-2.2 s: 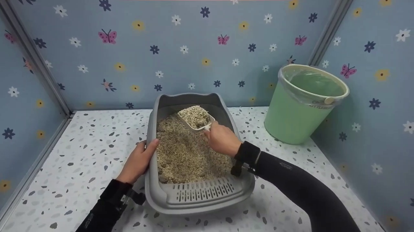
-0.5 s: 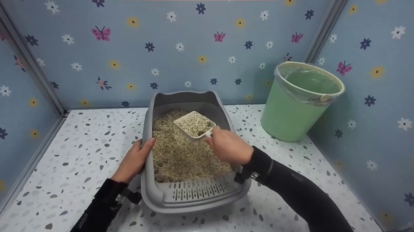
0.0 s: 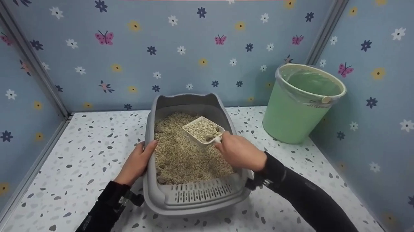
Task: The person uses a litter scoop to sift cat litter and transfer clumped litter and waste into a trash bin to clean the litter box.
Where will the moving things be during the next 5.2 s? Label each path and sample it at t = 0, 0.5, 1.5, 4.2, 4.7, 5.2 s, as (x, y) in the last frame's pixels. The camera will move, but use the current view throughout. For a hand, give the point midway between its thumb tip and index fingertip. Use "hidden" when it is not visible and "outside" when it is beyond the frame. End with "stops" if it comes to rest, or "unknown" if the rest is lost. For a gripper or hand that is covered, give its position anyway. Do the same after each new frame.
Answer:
white slotted litter scoop: (204, 131) hidden hidden (212, 138) (210, 140) (214, 133)

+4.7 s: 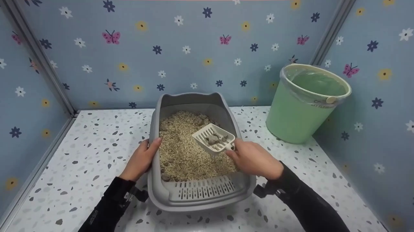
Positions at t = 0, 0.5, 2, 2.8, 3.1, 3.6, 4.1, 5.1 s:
white slotted litter scoop: (214, 139) (218, 132) (288, 75) (307, 76) (309, 76) (306, 73) (298, 59) (215, 145)
bunch of litter clumps: (215, 139) (219, 133) (288, 76) (309, 80) (305, 83) hidden hidden hidden
right hand: (225, 150) (228, 144) (293, 87) (313, 88) (315, 88) (317, 83) (305, 78) (222, 136)

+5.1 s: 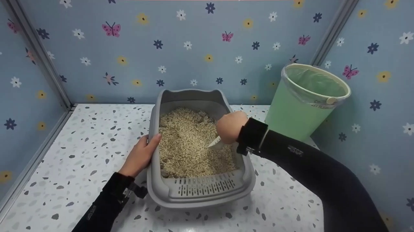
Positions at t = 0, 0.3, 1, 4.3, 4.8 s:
white slotted litter scoop: (215, 142) (220, 149) (212, 136) hidden hidden
right hand: (222, 134) (222, 134) (212, 131) unknown

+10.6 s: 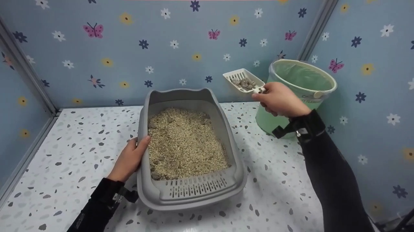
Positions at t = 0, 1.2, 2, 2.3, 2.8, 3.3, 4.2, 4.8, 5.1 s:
white slotted litter scoop: (245, 81) (299, 70) (299, 67) (294, 73) (277, 61) (214, 92) hidden hidden hidden
bunch of litter clumps: (245, 84) (300, 73) (297, 75) hidden hidden hidden hidden hidden hidden
right hand: (250, 98) (299, 83) (304, 79) (301, 79) (287, 76) (229, 103) (200, 101) (196, 102) (193, 97)

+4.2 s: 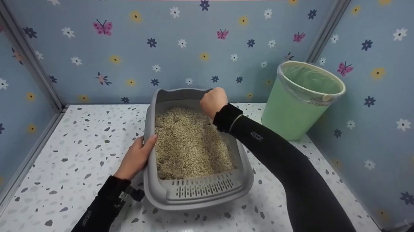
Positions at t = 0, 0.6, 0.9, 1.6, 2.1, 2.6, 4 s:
white slotted litter scoop: hidden hidden hidden hidden (201, 117) (197, 116) (182, 121)
right hand: (207, 101) (203, 102) (200, 96) (196, 101) (199, 95) (202, 100) (188, 116)

